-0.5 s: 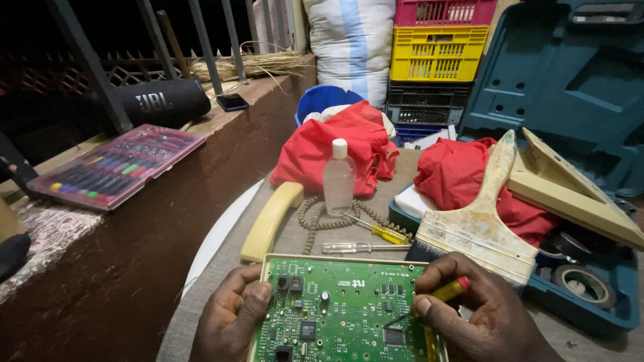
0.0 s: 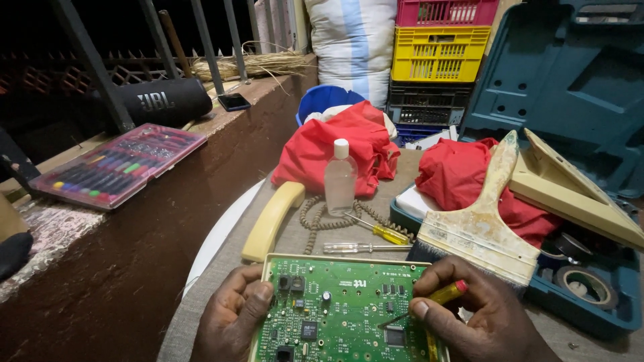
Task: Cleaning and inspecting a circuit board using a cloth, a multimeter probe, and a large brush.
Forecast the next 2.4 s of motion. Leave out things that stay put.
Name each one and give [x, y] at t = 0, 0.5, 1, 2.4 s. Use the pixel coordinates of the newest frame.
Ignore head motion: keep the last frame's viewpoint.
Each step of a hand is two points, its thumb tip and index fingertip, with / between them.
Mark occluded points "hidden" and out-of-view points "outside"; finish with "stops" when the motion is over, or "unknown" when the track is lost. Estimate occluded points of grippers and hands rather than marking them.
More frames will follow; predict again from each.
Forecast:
yellow screwdriver with red cap: [431, 301] [435, 299] [437, 297] [448, 288]
right hand: [416, 302]/[419, 295] [421, 300]/[422, 294] [423, 294]/[425, 296] [432, 294]/[426, 281]

